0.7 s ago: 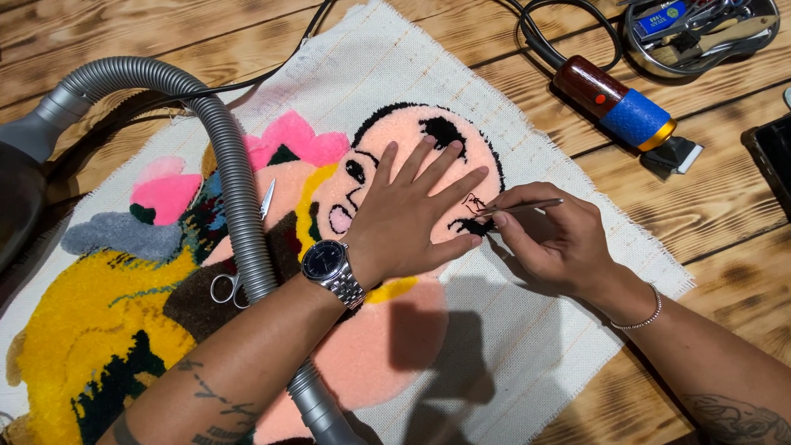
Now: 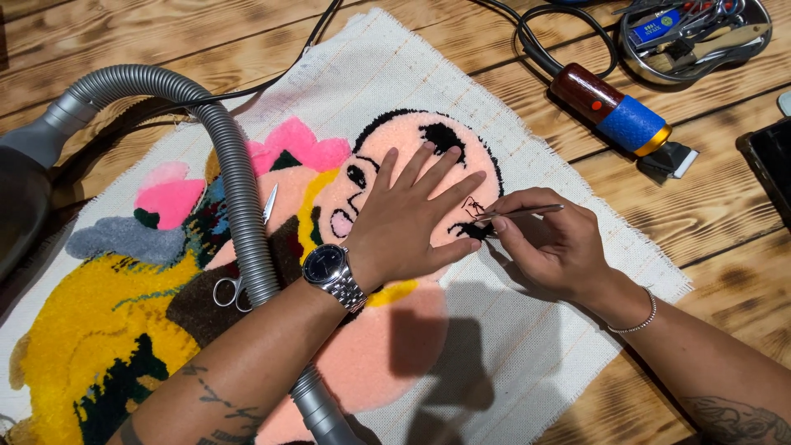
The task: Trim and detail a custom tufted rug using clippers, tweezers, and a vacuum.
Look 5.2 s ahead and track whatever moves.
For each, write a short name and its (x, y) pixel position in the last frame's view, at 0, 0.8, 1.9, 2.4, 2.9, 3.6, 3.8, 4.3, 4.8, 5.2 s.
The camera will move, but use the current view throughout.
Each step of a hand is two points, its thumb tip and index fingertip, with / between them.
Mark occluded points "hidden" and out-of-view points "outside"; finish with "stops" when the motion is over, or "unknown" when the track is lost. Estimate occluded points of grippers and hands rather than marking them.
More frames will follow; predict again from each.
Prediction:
metal tweezers: (520, 213) (525, 209) (526, 207) (532, 198) (532, 195) (547, 184) (548, 184) (548, 185) (532, 199) (523, 217)
left hand: (478, 249)/(485, 174) (477, 250)/(486, 173) (478, 249)/(487, 176) (477, 251)/(486, 179) (476, 250)/(485, 178) (475, 227)/(465, 181) (471, 218)/(470, 208) (462, 202)/(460, 170) (459, 203)/(452, 196) (477, 259)/(482, 192)
right hand: (499, 225)/(499, 208) (504, 222)/(503, 203) (504, 219)/(504, 202) (511, 211)/(514, 194) (511, 208)/(513, 190) (526, 199)/(529, 182) (526, 198)/(529, 181) (524, 199)/(528, 182) (512, 213)/(512, 198) (505, 235)/(498, 224)

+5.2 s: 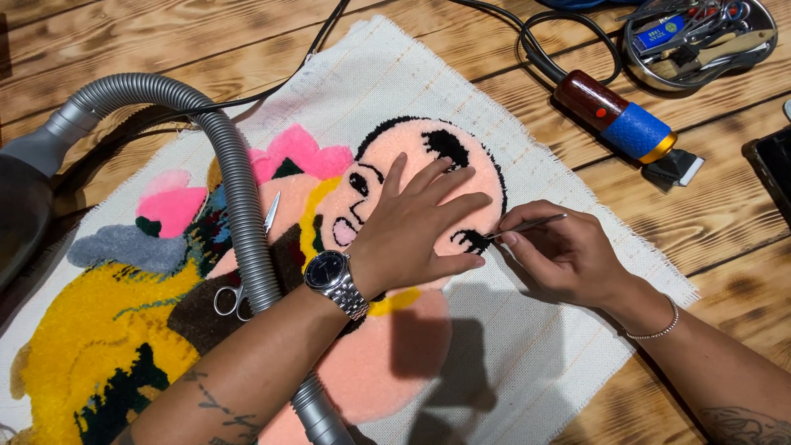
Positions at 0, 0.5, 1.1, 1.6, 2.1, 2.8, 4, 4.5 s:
right hand: (509, 243)/(501, 232) (512, 231)/(506, 223) (507, 239)/(501, 230) (507, 237)/(502, 228) (506, 233)/(500, 225) (509, 233)/(505, 225) (511, 235)/(506, 226) (518, 229)/(515, 218)

